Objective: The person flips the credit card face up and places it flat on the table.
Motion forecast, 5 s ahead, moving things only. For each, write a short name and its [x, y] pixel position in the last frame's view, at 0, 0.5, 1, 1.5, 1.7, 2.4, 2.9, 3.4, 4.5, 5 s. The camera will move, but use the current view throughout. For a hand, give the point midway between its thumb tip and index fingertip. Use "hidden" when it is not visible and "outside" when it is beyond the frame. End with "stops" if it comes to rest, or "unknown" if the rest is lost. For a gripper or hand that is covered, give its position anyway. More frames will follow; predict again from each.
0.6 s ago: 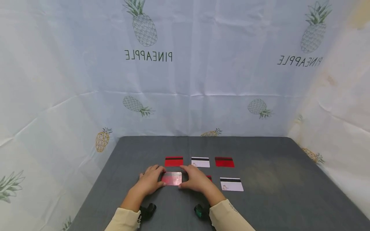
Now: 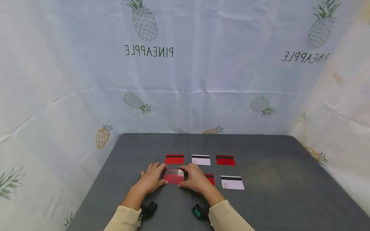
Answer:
left hand: [166, 179] [167, 179] [172, 176] [173, 175] [174, 175] [174, 176] [168, 177] stops

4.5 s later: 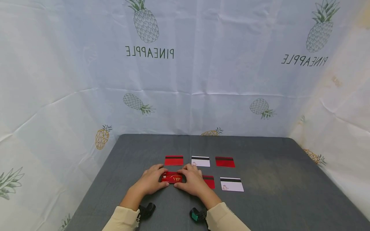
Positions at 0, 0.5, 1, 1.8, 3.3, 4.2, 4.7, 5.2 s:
red VIP card: [210, 181] [210, 181] [210, 181] [210, 181] [203, 181] [203, 180] [204, 178] [206, 177]
left hand: [168, 180] [167, 180] [167, 180] [166, 180] [196, 184] [196, 184] [198, 182] [202, 180]
right hand: [175, 180] [175, 180] [177, 178] [208, 182] [208, 184] [206, 183] [204, 181] [203, 179]

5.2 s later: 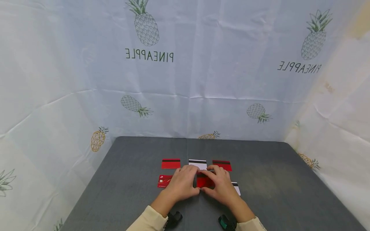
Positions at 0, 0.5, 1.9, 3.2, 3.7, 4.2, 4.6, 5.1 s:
red VIP card: [204, 180] [203, 178] [197, 176] [198, 182] [197, 180] stops
left hand: [199, 183] [200, 181] [193, 179] [192, 187] [192, 186] stops
right hand: [201, 182] [203, 180] [203, 179] [202, 187] [203, 185] [204, 184] [208, 182] [232, 187]

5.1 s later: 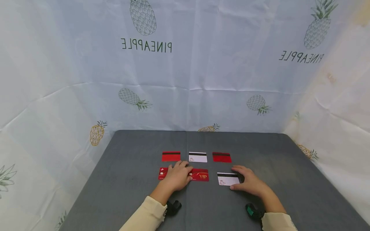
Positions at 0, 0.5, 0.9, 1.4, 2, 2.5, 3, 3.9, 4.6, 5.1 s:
white floral card: [228, 179] [228, 179] [230, 179] [229, 178] [228, 176] [230, 176] [231, 175] [227, 174] stops
left hand: [192, 176] [193, 176] [204, 172] [220, 181] [220, 179] [224, 176] [228, 176] [225, 176] [219, 175] [219, 176]
right hand: [232, 179] [235, 180] [235, 180] [233, 179] [232, 179] [230, 177] [227, 176] [225, 175] [226, 174] [229, 177]

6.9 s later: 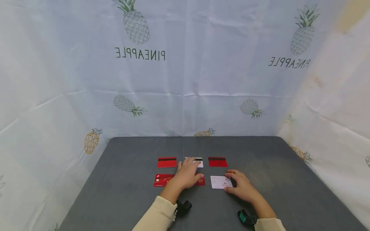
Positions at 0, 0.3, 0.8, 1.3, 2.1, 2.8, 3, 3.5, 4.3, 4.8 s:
left hand: [202, 170] [174, 162] [160, 164] [160, 164] [161, 164] [162, 163] [163, 163] [167, 162] stops
right hand: [226, 185] [225, 185] [225, 185] [223, 178] [171, 163] [173, 162] [172, 161] stops

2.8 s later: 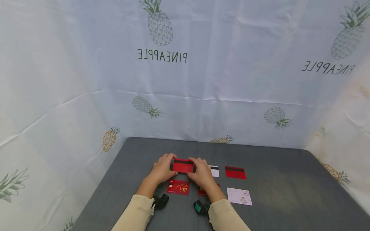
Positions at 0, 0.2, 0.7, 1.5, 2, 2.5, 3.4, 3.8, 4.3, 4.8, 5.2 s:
left hand: [176, 168] [178, 167] [182, 168] [184, 166] [184, 167] [184, 166] [179, 164] [177, 167] [176, 170] stops

